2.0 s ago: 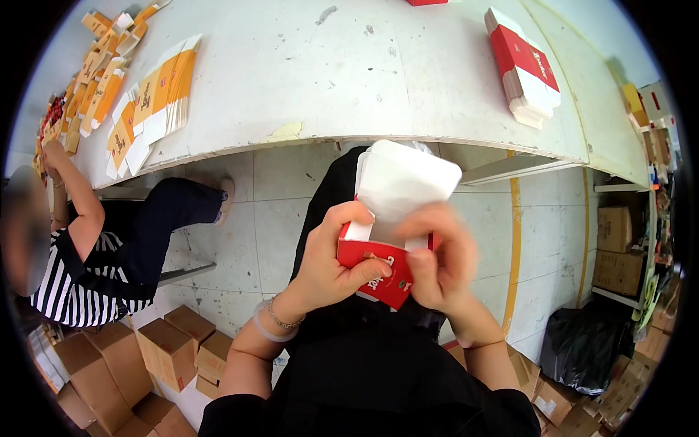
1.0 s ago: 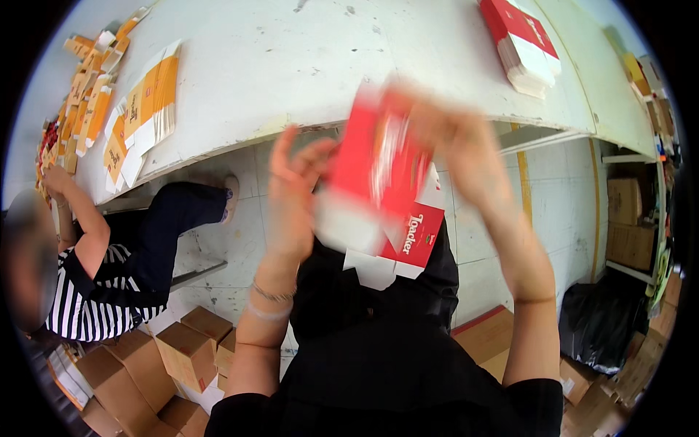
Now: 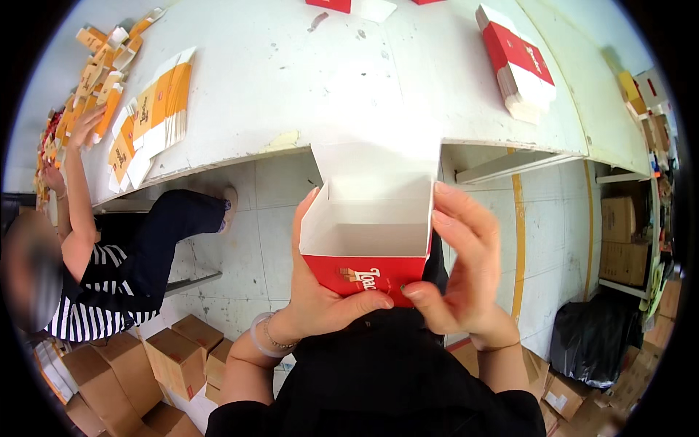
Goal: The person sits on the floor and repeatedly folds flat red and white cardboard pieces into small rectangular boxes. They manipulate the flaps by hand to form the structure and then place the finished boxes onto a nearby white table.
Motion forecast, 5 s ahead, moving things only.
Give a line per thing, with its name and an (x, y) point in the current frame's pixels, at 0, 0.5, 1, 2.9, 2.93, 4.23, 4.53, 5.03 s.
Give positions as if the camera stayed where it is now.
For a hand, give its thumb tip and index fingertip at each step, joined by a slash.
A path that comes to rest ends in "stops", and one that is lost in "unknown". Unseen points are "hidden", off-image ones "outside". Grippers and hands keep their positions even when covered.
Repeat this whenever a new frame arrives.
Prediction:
red and white carton: (369, 240) (389, 233) (374, 234) (399, 41) stops
red and white carton: hidden hidden (382, 177) (389, 231) (391, 231) (392, 248) (401, 263) (387, 253)
left hand: (391, 291)/(329, 186) (391, 298)/(361, 231) (377, 253)/(343, 189) (403, 268)/(348, 195) (404, 269)/(346, 192) (398, 269)/(352, 206) (409, 297)/(381, 221) (393, 289)/(344, 185)
right hand: (401, 279)/(438, 219) (384, 279)/(409, 238) (403, 238)/(392, 208) (406, 246)/(429, 242) (407, 246)/(431, 243) (402, 246)/(418, 209) (439, 251)/(454, 216) (417, 247)/(402, 215)

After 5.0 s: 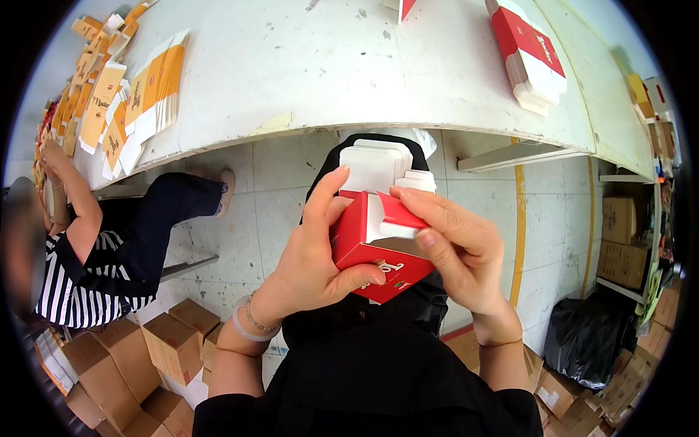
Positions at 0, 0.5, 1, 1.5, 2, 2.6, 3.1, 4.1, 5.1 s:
red and white carton: (374, 180) (374, 208) (373, 228) (373, 228) (371, 227) (366, 235) (388, 243) (362, 224) (340, 1)
red and white carton: hidden hidden hidden hidden hidden hidden hidden (373, 167) (391, 227)
left hand: (386, 283)/(336, 171) (371, 223)/(338, 146) (356, 240)/(326, 196) (367, 259)/(335, 206) (409, 258)/(332, 192) (384, 243)/(346, 202) (394, 273)/(365, 214) (376, 246)/(340, 169) (383, 259)/(348, 202)
right hand: (413, 240)/(397, 205) (386, 231)/(355, 197) (372, 207)/(388, 186) (383, 220)/(397, 202) (388, 236)/(407, 237) (379, 250)/(393, 188) (398, 252)/(409, 222) (377, 244)/(361, 194) (390, 228)/(409, 219)

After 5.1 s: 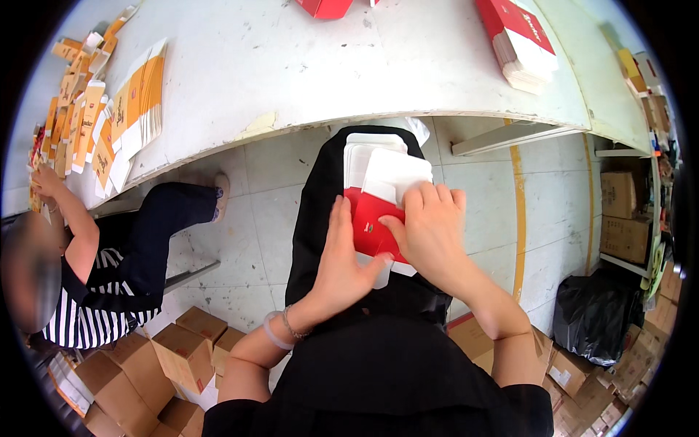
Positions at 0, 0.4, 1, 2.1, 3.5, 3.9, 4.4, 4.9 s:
red and white carton: (388, 219) (366, 207) (389, 240) outside hidden hidden hidden hidden
red and white carton: hidden hidden (358, 163) (358, 163) (390, 237) (369, 228) (394, 42) hidden
red and white carton: hidden hidden hidden hidden (361, 175) (361, 175) (361, 175) (380, 225)
left hand: (382, 252)/(342, 197) (400, 266)/(335, 167) (388, 288)/(365, 224) (255, 165)/(256, 138) (388, 293)/(367, 214) (391, 268)/(339, 173) (250, 171)/(267, 144) (369, 252)/(337, 198)
right hand: (387, 220)/(405, 209) (376, 261)/(411, 211) (497, 185)/(451, 150) (437, 9)/(421, 7) (484, 166)/(427, 150) (391, 242)/(375, 196) (417, 81)/(395, 65) (378, 230)/(398, 220)

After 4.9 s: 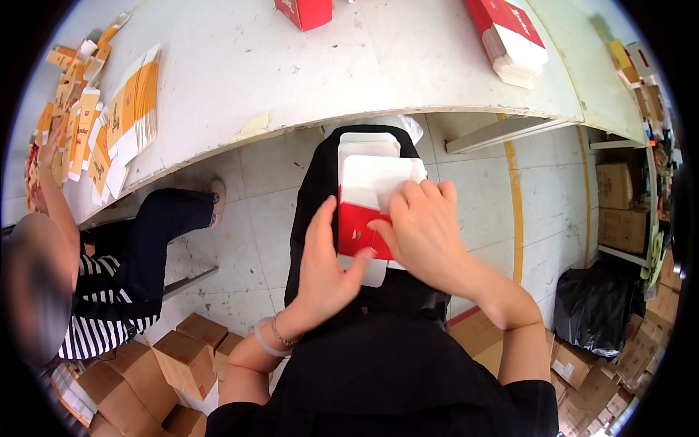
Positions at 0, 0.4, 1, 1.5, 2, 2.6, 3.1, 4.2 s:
red and white carton: (377, 222) (375, 224) (389, 240) (368, 230) (370, 229) (361, 228) (371, 223) hidden
red and white carton: hidden hidden (365, 160) (365, 160) (365, 160) (365, 160) (365, 160) (363, 222)
left hand: (366, 250)/(332, 197) (399, 271)/(321, 168) (392, 285)/(367, 221) (388, 265)/(343, 180) (388, 261)/(336, 163) (386, 255)/(343, 169) (337, 217)/(305, 153) (387, 273)/(319, 183)
right hand: (375, 228)/(394, 217) (382, 262)/(408, 206) (475, 160)/(419, 158) (397, 228)/(380, 198) (408, 208)/(386, 183) (395, 224)/(378, 198) (395, 194)/(367, 158) (373, 260)/(391, 203)

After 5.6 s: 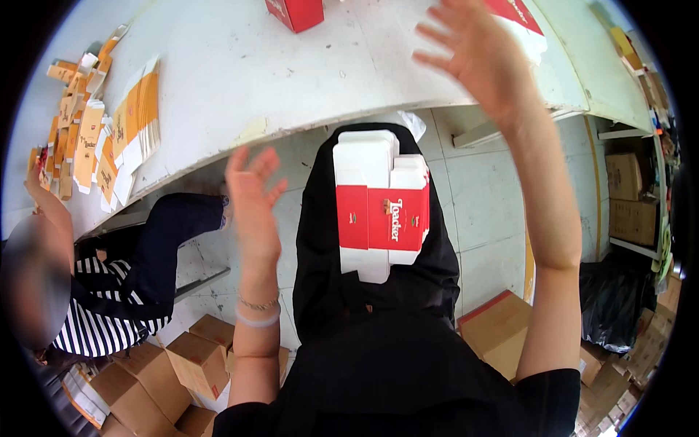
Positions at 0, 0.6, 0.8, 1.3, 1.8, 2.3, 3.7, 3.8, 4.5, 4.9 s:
red and white carton: (381, 215) (373, 213) (375, 217) (347, 225) (371, 242) (350, 229) hidden hidden hidden hidden
red and white carton: hidden hidden hidden hidden (344, 171) (344, 171) (349, 224) (356, 228) (351, 223) (349, 230)
left hand: (266, 182)/(263, 154) (364, 243)/(337, 196) (372, 251)/(341, 200) (364, 277)/(302, 173) (384, 295)/(358, 228) (375, 263)/(322, 180) (375, 280)/(312, 187) (375, 285)/(315, 190) (385, 265)/(311, 164) (370, 242)/(316, 169)
right hand: (450, 15)/(420, 13) (377, 207)/(398, 190) (375, 212)/(396, 199) (369, 274)/(391, 216) (468, 178)/(408, 159) (373, 249)/(351, 203) (361, 271)/(376, 218) (360, 277)/(371, 226) (372, 244)/(360, 194) (366, 239)/(353, 190)

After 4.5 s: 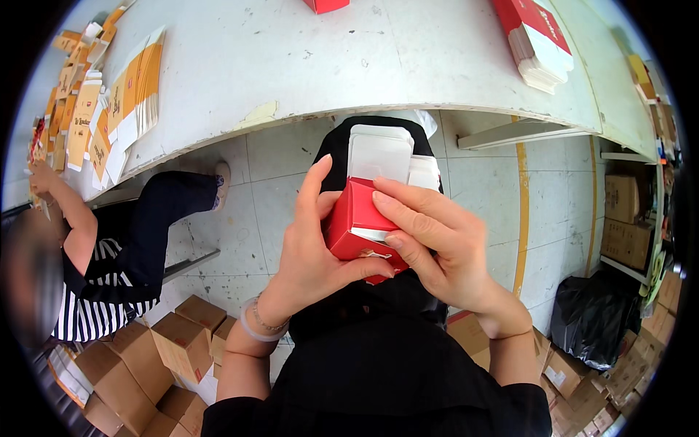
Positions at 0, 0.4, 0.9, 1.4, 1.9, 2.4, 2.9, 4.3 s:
red and white carton: (383, 164) (383, 164) (383, 164) (382, 216) (359, 230) (387, 250) (369, 234) hidden
red and white carton: hidden hidden hidden hidden hidden (370, 176) (370, 176) (368, 212)
left hand: (393, 270)/(326, 158) (381, 247)/(329, 163) (307, 200)/(320, 167) (353, 235)/(335, 194) (397, 280)/(326, 175) (390, 299)/(362, 241) (379, 278)/(325, 169) (395, 269)/(344, 201)
right hand: (385, 250)/(379, 198) (378, 243)/(370, 192) (394, 178)/(384, 163) (382, 209)/(402, 195) (378, 278)/(408, 222) (496, 244)/(474, 167) (383, 256)/(369, 202) (354, 241)/(377, 236)

